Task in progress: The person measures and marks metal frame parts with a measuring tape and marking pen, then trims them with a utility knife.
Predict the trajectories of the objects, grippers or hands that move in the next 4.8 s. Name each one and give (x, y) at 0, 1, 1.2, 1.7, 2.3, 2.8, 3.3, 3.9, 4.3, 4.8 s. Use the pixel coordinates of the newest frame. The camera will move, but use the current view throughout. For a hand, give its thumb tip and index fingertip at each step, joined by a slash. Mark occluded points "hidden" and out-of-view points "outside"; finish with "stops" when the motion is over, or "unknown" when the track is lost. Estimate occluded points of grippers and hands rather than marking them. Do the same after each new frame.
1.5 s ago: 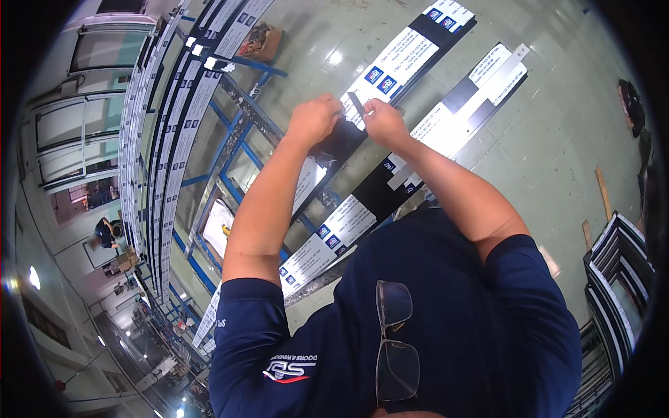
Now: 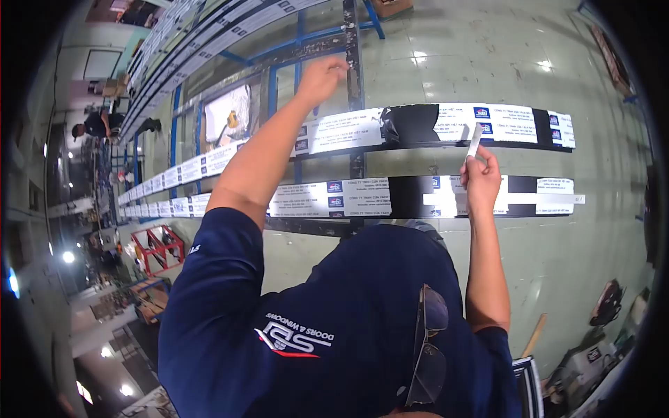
small metal knife blade: (475, 142) (466, 120) (420, 79) (383, 104) (396, 110) (400, 124) (420, 105) (313, 192) (250, 204) (245, 223)
blue marking pen: hidden hidden hidden hidden hidden (402, 165) (385, 202) (295, 192) (276, 202) (260, 207)
scrap of protective film: (387, 125) (392, 113) (385, 113) (383, 106) (384, 114) (373, 116) (363, 155) (266, 164) (255, 180) (250, 193)
left hand: (336, 70)/(343, 69) (398, 118)/(388, 119) (390, 116)/(383, 121) (392, 112)/(385, 116) (388, 117)/(382, 123) (380, 118)/(377, 130) (362, 159)/(363, 146) (266, 167)/(264, 161) (258, 179)/(258, 174) (251, 191)/(252, 189)
right hand: (470, 156)/(472, 148) (477, 137)/(473, 122) (437, 84)/(429, 79) (386, 93)/(381, 98) (394, 103)/(389, 108) (400, 112)/(394, 118) (430, 90)/(425, 93) (325, 187)/(317, 178) (259, 210)/(256, 210) (250, 227)/(250, 225)

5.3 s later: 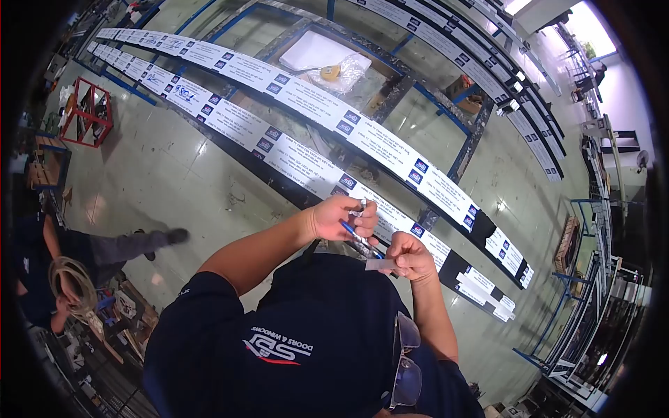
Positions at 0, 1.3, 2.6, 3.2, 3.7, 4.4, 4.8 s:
small metal knife blade: (383, 265) (421, 264) (369, 97) hidden hidden hidden hidden
blue marking pen: (359, 237) (419, 238) (253, 170) (343, 161) (435, 249) (454, 264) (409, 259)
left hand: (367, 207)/(361, 215) (359, 70)/(364, 64) (250, 162)/(254, 161) (360, 164)/(361, 165) (444, 249)/(443, 249) (462, 269)/(460, 268) (420, 264)/(420, 263)
right hand: (400, 257)/(395, 251) (440, 272)/(440, 265) (376, 99)/(373, 98) (457, 231)/(468, 226) (493, 233)/(503, 230) (474, 244)/(482, 231) (463, 228)/(474, 212)

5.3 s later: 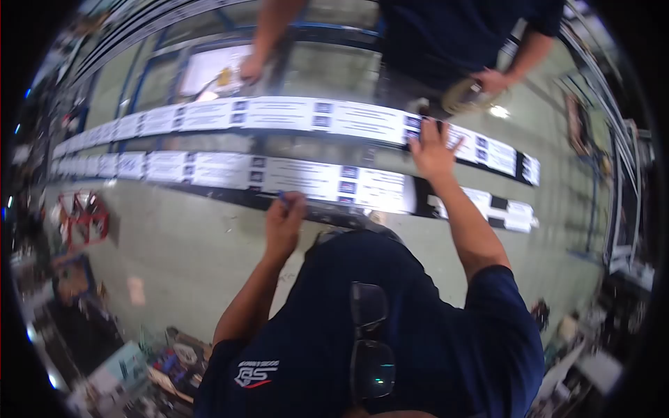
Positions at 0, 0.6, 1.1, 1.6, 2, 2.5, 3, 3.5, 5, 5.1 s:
blue marking pen: (284, 202) (335, 182) (435, 200) (441, 201) (467, 185) (470, 133) (460, 130) (461, 128) (475, 136) (491, 144)
long steel ruler: (491, 212) (491, 212) (491, 212) (505, 211) (518, 189) (514, 151) (508, 149) (508, 149) (513, 148) (519, 147)
left hand: (301, 201)/(304, 202) (353, 195)/(353, 185) (436, 208)/(438, 193) (441, 204)/(441, 195) (469, 196)/(469, 180) (471, 139)/(473, 129) (461, 137)/(461, 128) (464, 135)/(462, 126) (460, 144)/(461, 111) (465, 142)/(463, 104)
right hand: (413, 140)/(426, 122) (441, 172)/(452, 153) (537, 229)/(545, 231) (539, 215)/(537, 214) (549, 189)/(547, 189) (544, 163)/(542, 163) (539, 161)/(538, 162) (539, 162)/(537, 164) (490, 140)/(490, 138) (492, 148)/(494, 145)

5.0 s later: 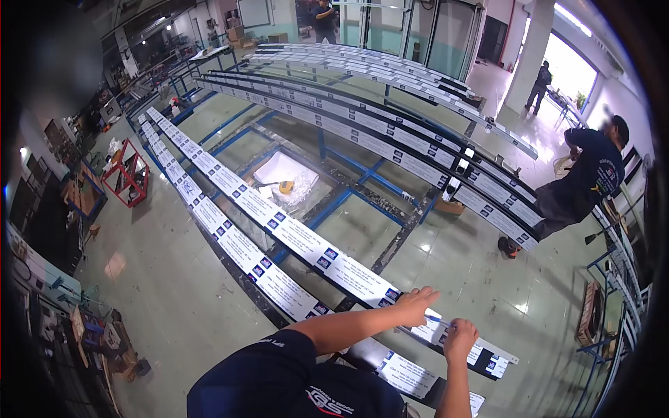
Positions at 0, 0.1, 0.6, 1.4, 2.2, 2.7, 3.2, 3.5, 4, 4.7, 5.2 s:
blue marking pen: (441, 321) (454, 330) (460, 342) (538, 390) (514, 363) (521, 362) (456, 287) (426, 285) (421, 288) (489, 313) (514, 376)
long steel ruler: (470, 336) (473, 336) (477, 335) (486, 335) (485, 342) (483, 340) (458, 326) (453, 324) (453, 326) (460, 332) (472, 347)
left hand: (421, 323)/(435, 296) (424, 322)/(436, 290) (437, 340)/(436, 337) (426, 319)/(427, 316) (452, 325)/(451, 319) (449, 330)/(451, 322) (449, 327)/(449, 320) (449, 327)/(448, 322) (450, 326)/(450, 320) (449, 330)/(448, 324) (450, 346)/(452, 336)
right hand: (454, 327)/(455, 325) (453, 334)/(456, 332) (450, 336)/(450, 338) (542, 378)/(542, 375) (514, 356)/(513, 360) (517, 356)/(523, 356) (451, 285)/(450, 285) (420, 291)/(423, 291) (417, 297)/(420, 297) (483, 306)/(484, 302) (513, 372)/(523, 372)

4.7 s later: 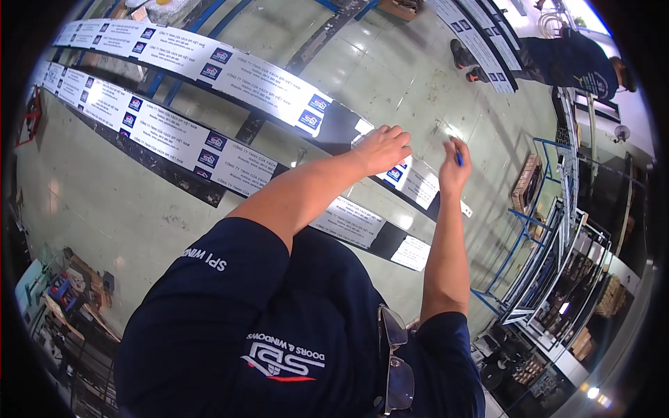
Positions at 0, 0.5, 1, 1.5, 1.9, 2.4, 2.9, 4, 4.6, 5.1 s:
blue marking pen: (457, 155) (465, 233) (460, 235) (460, 237) (458, 235) (458, 234) (456, 233) (356, 128) (353, 128) (414, 135)
long steel ruler: (420, 175) (456, 204) (459, 225) (456, 228) (452, 225) (452, 227) (444, 218) (402, 198) (405, 199) (446, 214)
left hand: (401, 162)/(400, 153) (403, 186)/(406, 173) (404, 191)/(413, 180) (395, 188)/(402, 180) (388, 186)/(396, 178) (388, 186)/(397, 180) (379, 182)/(386, 173) (388, 180)/(396, 172) (385, 177)/(394, 168) (391, 179)/(398, 169)
right hand: (450, 143)/(451, 137) (465, 227)/(475, 231) (458, 229)/(464, 231) (456, 229)/(463, 230) (454, 227)/(460, 228) (454, 227)/(461, 228) (452, 228)/(459, 229) (347, 140)/(349, 137) (345, 134)/(350, 137) (400, 133)/(399, 131)

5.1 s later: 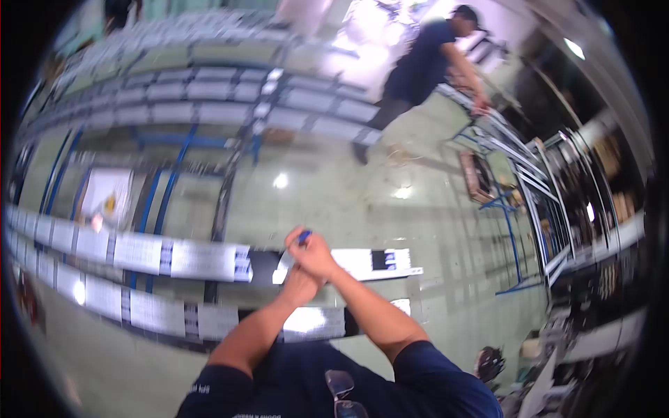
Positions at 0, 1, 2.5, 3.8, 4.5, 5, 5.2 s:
blue marking pen: (302, 239) (477, 312) (423, 340) (334, 326) (350, 343) (325, 352) (323, 365)
long steel ruler: (353, 274) (420, 298) hidden (132, 220) stops
left hand: (323, 277)/(322, 266) (369, 312)/(369, 300) (155, 208)/(151, 213) (252, 304)/(262, 300) (288, 294)/(296, 300) (294, 320)/(301, 326) (297, 349)/(299, 351)
right hand: (291, 245)/(292, 244) (476, 302)/(477, 294) (418, 325)/(422, 316) (328, 325)/(327, 315) (353, 348)/(349, 331) (327, 355)/(326, 342) (320, 362)/(317, 355)

